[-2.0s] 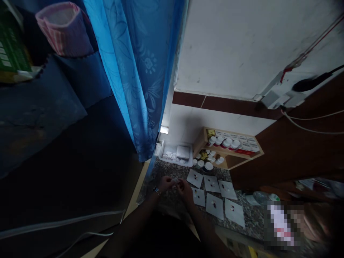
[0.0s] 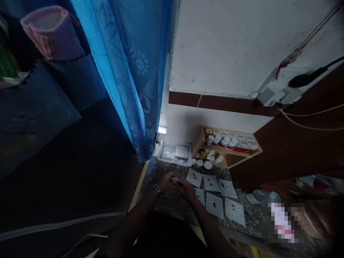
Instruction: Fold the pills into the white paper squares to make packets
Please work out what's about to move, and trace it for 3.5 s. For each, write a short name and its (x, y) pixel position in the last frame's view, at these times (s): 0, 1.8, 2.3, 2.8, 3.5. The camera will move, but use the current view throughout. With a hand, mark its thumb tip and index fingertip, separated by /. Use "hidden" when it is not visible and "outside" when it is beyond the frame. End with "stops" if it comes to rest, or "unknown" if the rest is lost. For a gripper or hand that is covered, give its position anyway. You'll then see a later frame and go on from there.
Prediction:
left hand: (176, 184)/(176, 181) (178, 180)/(172, 174) (177, 181)/(174, 177) (174, 181)/(172, 182) (159, 173)/(160, 172)

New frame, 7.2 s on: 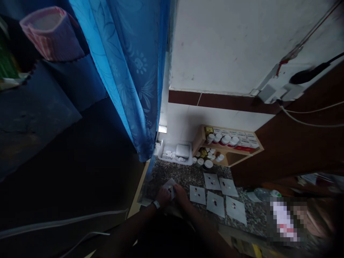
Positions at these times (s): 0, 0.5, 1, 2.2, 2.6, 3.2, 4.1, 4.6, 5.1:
left hand: (171, 199)/(170, 194) (167, 198)/(168, 196) (167, 198)/(168, 196) (169, 191)/(170, 192) unknown

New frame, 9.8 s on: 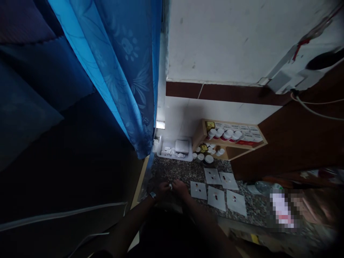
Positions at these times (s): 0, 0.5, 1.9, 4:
left hand: (171, 190)/(171, 191) (169, 191)/(169, 193) (171, 201)/(174, 189) (174, 187)/(172, 190)
right hand: (173, 188)/(172, 188) (175, 189)/(173, 188) (174, 184)/(172, 183) (173, 185)/(172, 178)

